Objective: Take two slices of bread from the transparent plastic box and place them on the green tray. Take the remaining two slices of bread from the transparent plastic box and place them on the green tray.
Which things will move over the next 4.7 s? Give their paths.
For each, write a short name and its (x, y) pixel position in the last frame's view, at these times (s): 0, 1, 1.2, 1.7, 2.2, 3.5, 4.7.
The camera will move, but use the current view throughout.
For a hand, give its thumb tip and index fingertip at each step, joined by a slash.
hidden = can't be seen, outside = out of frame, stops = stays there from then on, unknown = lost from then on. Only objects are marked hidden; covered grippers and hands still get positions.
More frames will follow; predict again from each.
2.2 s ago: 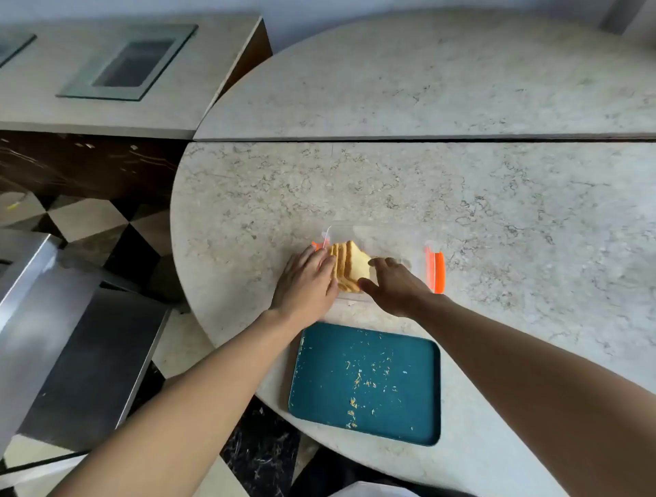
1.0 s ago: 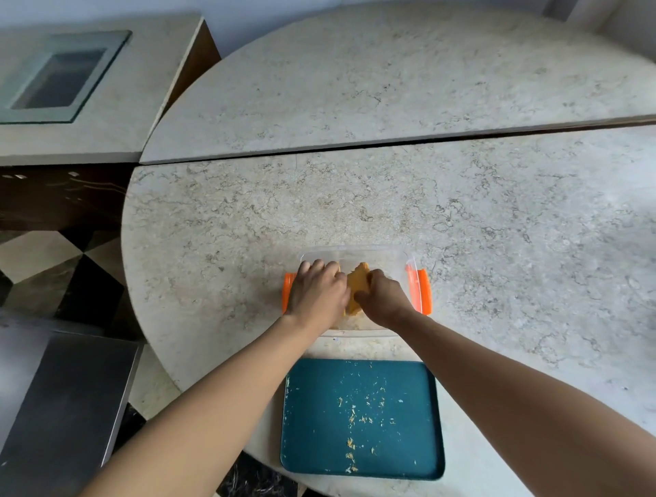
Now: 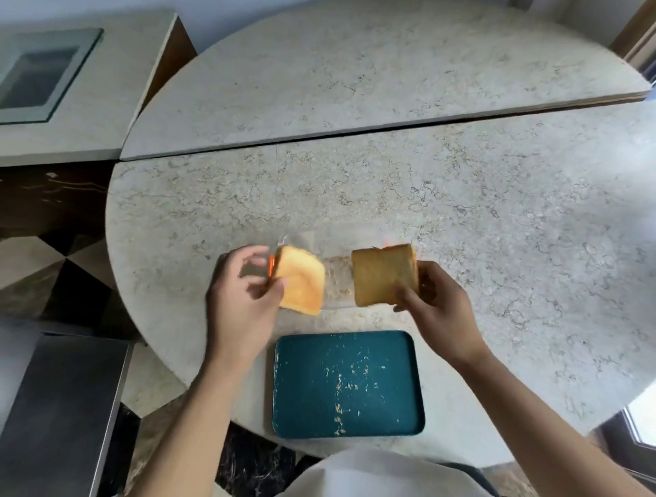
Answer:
pale bread slice: (384, 275) (384, 351) stops
browned bread slice: (299, 280) (317, 358) stops
pale bread slice: (304, 277) (304, 277) (304, 277) (304, 277) (303, 277) (331, 277) (384, 377)
pale bread slice: (295, 277) (295, 277) (295, 277) (295, 277) (297, 279) hidden (299, 376)
left hand: (284, 284)/(266, 252) (299, 357)/(290, 352) (298, 357)/(291, 352) (290, 334)/(294, 356) (284, 278)/(290, 260) (305, 279)/(301, 251) (285, 390)/(274, 367)
right hand: (399, 287)/(401, 278) (399, 359)/(402, 356) (403, 356)/(411, 348) (389, 343)/(387, 344) (310, 262)/(305, 266) (337, 281)/(341, 270) (403, 387)/(399, 376)

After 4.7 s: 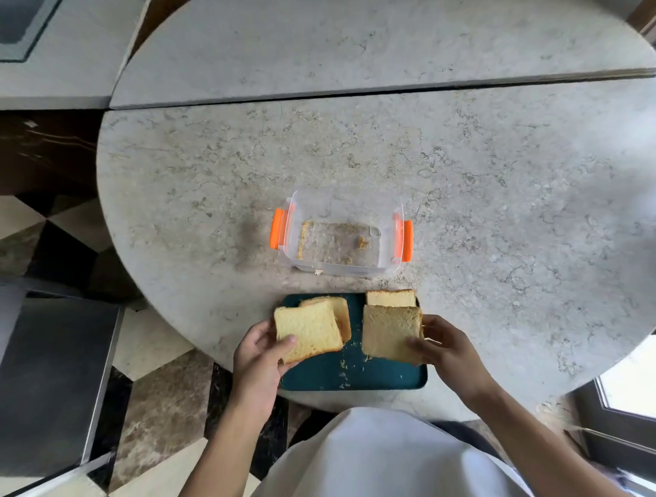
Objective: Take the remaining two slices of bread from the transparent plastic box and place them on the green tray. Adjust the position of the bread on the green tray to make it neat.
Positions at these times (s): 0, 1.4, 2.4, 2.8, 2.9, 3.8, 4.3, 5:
browned bread slice: (332, 315) (322, 316) (308, 316) stops
pale bread slice: (392, 333) (401, 354) stops
pale bread slice: (308, 330) (321, 362) (321, 362) (321, 362) (320, 363) (322, 367) (318, 367) (310, 364)
left hand: (295, 342)/(283, 320) (296, 326)/(297, 309) (288, 329)/(285, 321) (292, 334)/(281, 315) (291, 341)/(285, 327) (306, 370)/(309, 342) (306, 365)/(304, 343) (374, 330)/(367, 314)
right hand: (411, 341)/(408, 331) (338, 322)/(342, 311) (324, 316)/(328, 319) (329, 328)/(335, 332) (333, 340)/(338, 341) (337, 367)/(343, 353) (332, 368)/(337, 349) (414, 327)/(415, 315)

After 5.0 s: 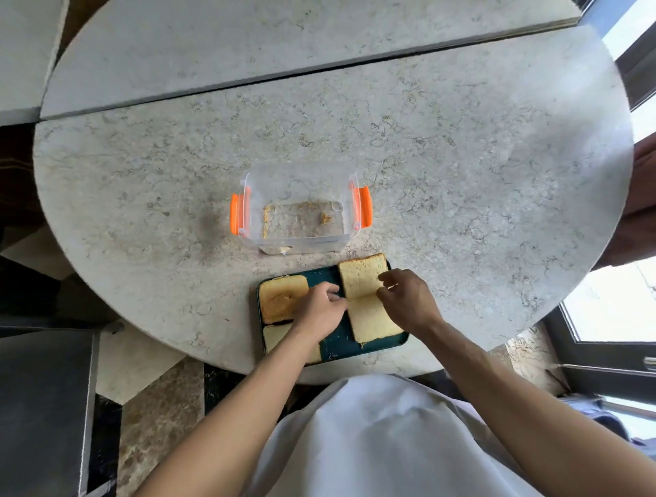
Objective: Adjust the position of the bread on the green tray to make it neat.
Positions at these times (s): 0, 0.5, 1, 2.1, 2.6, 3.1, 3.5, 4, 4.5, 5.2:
left hand: (345, 298)/(338, 285) (348, 295)/(338, 272) (352, 293)/(340, 272) (354, 319)/(347, 305) (354, 321)/(350, 307) (350, 328)/(348, 318) (352, 328)/(351, 319) (351, 330)/(348, 317) (341, 308)/(341, 291) (342, 323)/(344, 306)
right hand: (382, 288)/(383, 278) (385, 290)/(387, 283) (389, 287)/(389, 282) (390, 312)/(385, 295) (375, 307)/(364, 300) (401, 312)/(400, 292) (398, 311)/(401, 295) stops

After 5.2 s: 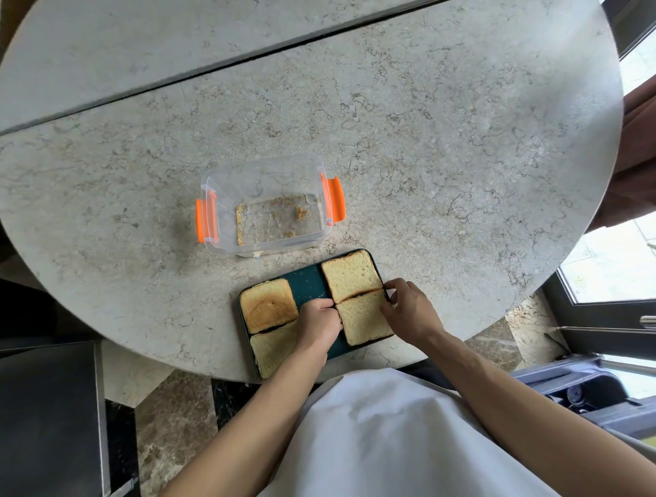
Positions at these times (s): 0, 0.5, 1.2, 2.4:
left hand: (327, 321)/(329, 302) (292, 332)/(293, 306) (290, 344)/(282, 311) (302, 327)/(282, 300)
right hand: (384, 299)/(386, 286) (369, 303)/(369, 270) (337, 312)/(327, 284) (343, 311)/(334, 275)

